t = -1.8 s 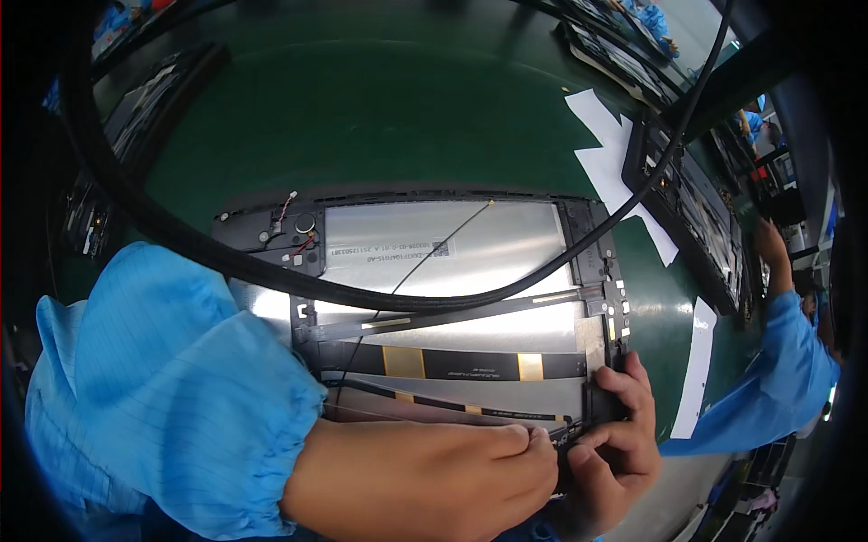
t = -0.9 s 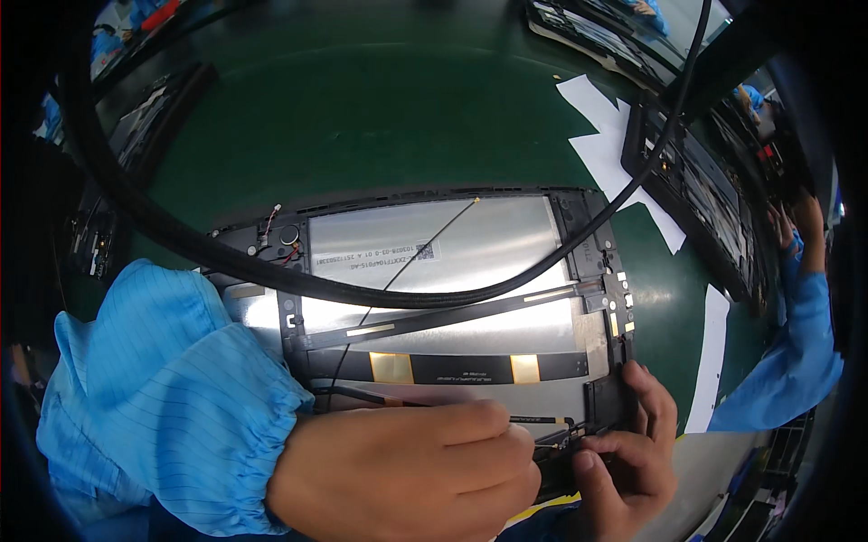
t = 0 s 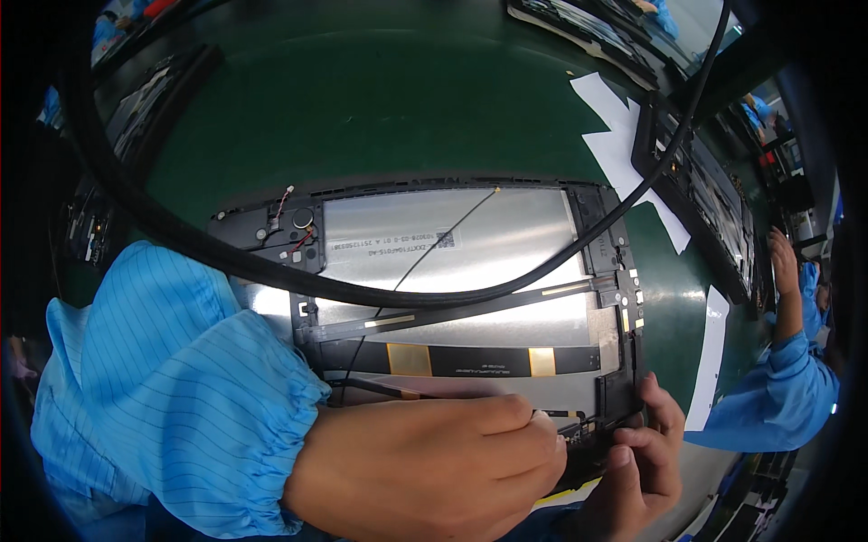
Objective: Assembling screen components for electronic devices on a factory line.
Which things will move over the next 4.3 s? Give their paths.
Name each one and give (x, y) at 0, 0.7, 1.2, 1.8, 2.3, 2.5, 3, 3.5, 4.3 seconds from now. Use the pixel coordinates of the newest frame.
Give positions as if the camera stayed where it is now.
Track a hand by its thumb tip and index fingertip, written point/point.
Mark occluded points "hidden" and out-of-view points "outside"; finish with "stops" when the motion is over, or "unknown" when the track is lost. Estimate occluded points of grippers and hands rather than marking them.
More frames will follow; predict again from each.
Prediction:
tablet screen assembly: (434, 318) (435, 319) (434, 318) (430, 312) (429, 314) (433, 316) (433, 306) (468, 355) (328, 511)
left hand: (498, 484)/(550, 454) (488, 491)/(505, 461) (494, 490)/(555, 456) (506, 488)/(544, 452) (506, 481)/(546, 444) (506, 495)/(547, 453) (507, 485)/(546, 444) outside/(556, 537) (187, 441)/(100, 290)
right hand: (613, 450)/(621, 434) (609, 453)/(600, 445) (596, 452)/(601, 436) (593, 448)/(606, 431) (591, 446)/(604, 435) (594, 441)/(612, 428) (595, 438)/(613, 431) (626, 499)/(647, 487) (610, 487)/(657, 437)

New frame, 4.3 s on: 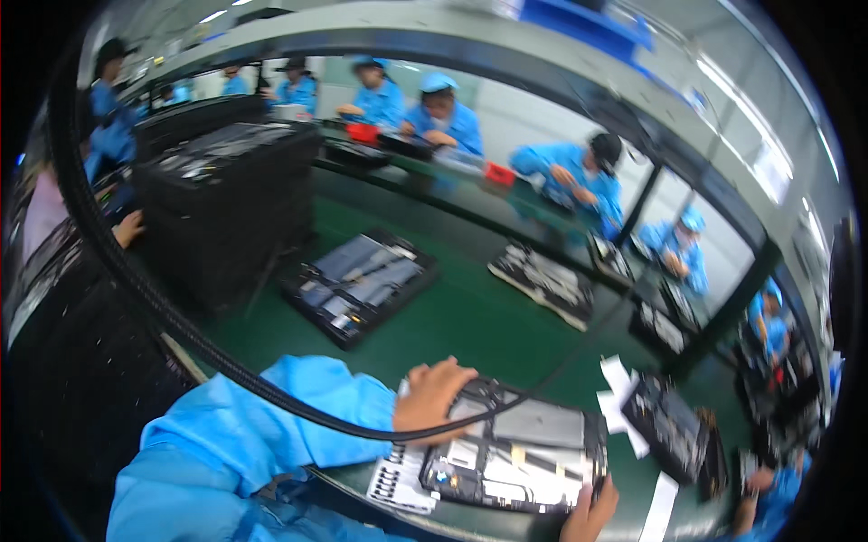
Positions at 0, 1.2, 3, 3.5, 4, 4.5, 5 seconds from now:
tablet screen assembly: (513, 447) (362, 279) (367, 267) stops
tablet screen assembly: (545, 282) (545, 282) (576, 401) (479, 401) (479, 401) (511, 412) (513, 417)
left hand: (466, 424)/(467, 371) (318, 254)/(317, 237) (433, 411)/(443, 376) (398, 420)/(418, 403) (395, 407)/(416, 397) (456, 457)/(477, 453) (469, 466)/(484, 457)
right hand: (582, 487)/(600, 477) (379, 252)/(416, 266) (613, 460)/(631, 430) (532, 467)/(535, 448) (416, 419)/(420, 409) (535, 469)/(535, 473) (521, 467)/(525, 470)

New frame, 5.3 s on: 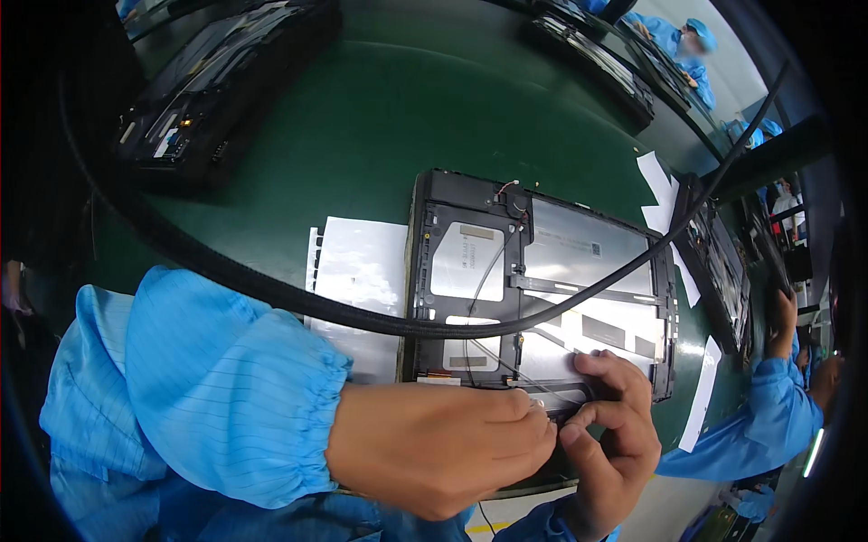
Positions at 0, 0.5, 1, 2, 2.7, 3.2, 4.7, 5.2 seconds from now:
tablet screen assembly: (542, 301) (540, 298) (565, 313) (565, 313) (578, 296) (579, 295) (644, 333) hidden
left hand: (492, 474)/(523, 443) (493, 463)/(519, 426) (367, 494)/(411, 488) (380, 478)/(431, 479) (593, 425)/(607, 403) (614, 431)/(636, 402) (615, 242)/(604, 168) unknown
right hand: (569, 441)/(574, 431) (552, 435)/(571, 415) (549, 486)/(564, 481) (660, 489)/(663, 486) (667, 401)/(666, 399) (670, 405)/(675, 396) (578, 475)/(661, 421) unknown

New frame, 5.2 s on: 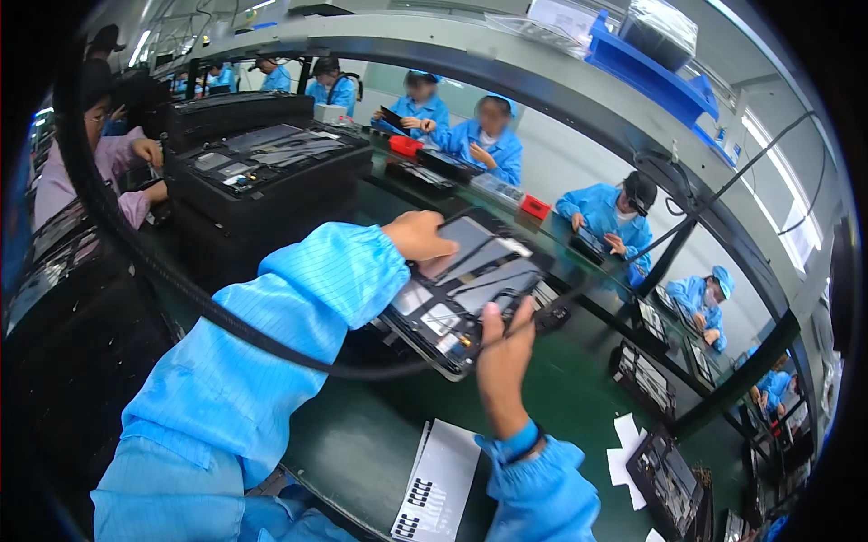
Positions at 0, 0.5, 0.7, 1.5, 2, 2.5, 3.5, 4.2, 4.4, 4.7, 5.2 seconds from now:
tablet screen assembly: (461, 289) (406, 285) (393, 279) stops
tablet screen assembly: (548, 304) (548, 304) (548, 304) (529, 293) (602, 318) (538, 496) (513, 476) stops
left hand: (454, 250)/(437, 239) (394, 257)/(380, 249) (442, 241)/(438, 219) (508, 289)/(496, 268) (574, 292)/(540, 260) (408, 469)/(427, 456) (425, 467)/(448, 460) (479, 539)/(493, 533) outside/(500, 537) (494, 537)/(507, 532) (495, 538)/(508, 532)
right hand: (487, 309)/(526, 296) (421, 292)/(451, 283) (488, 309)/(500, 300) (546, 313)/(560, 329) (634, 384)/(653, 361) (617, 519)/(614, 508) outside/(473, 535) (532, 536)/(536, 537) (529, 534)/(534, 536) outside/(536, 537) (530, 532)/(537, 525)

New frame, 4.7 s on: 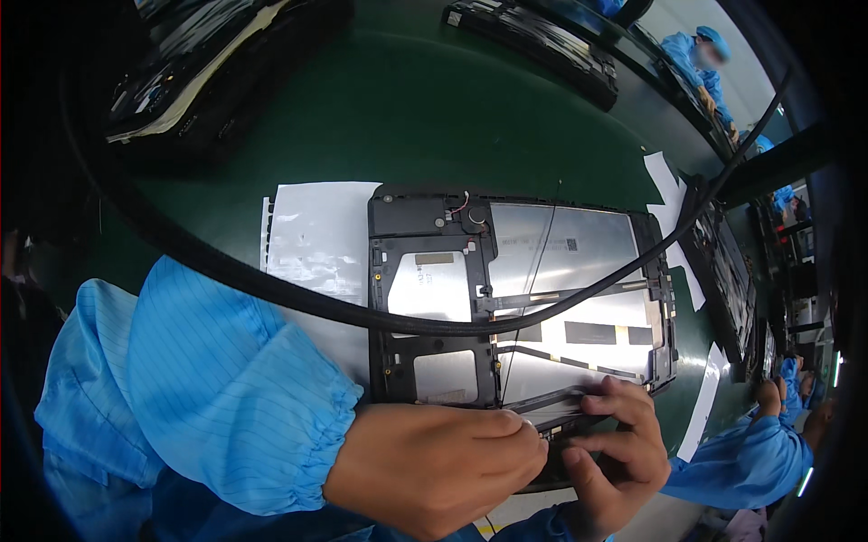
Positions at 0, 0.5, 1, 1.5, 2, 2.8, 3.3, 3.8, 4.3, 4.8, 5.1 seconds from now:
tablet screen assembly: (519, 318) (517, 311) (465, 392) (466, 353) (566, 281) (564, 294) (557, 294) (573, 285) (625, 341) outside (184, 23)
left hand: (484, 479)/(512, 454) (486, 479)/(514, 454) (233, 364)/(241, 340) (243, 300)/(255, 271) (579, 440)/(604, 417) (612, 417)/(649, 381) (614, 419)/(651, 382) (614, 417)/(642, 400) (648, 318)/(646, 217) unknown
right hand: (561, 465)/(577, 442) (564, 440)/(579, 427) (438, 524)/(441, 519) (225, 359)/(226, 354) (687, 389)/(683, 385) (665, 390)/(669, 381) (656, 390)/(663, 372) (678, 394)/(684, 384) (641, 484)/(714, 443) unknown

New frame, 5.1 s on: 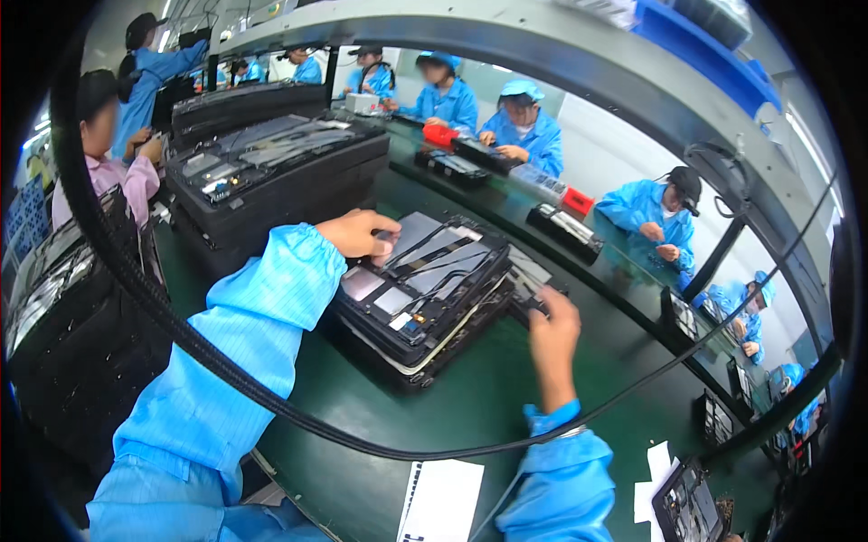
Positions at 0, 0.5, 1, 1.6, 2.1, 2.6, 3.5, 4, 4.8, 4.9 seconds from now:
tablet screen assembly: (532, 282) (554, 312) (598, 342) (552, 521) (528, 520) (528, 520) (537, 513) (540, 513) (509, 516) (509, 516)
left hand: (387, 251)/(398, 239) (410, 304)/(445, 281) (569, 332)/(557, 305) (413, 505)/(442, 491) (423, 495)/(442, 487) (440, 500)/(461, 494) outside outside (423, 496)/(441, 488) (428, 491)/(445, 484)
right hand: (520, 310)/(534, 292) (575, 360)/(586, 344) (639, 368)/(633, 371) (630, 537)/(629, 527) (447, 519)/(451, 510) outside outside outside (437, 523)/(441, 522) (443, 521)/(444, 521)

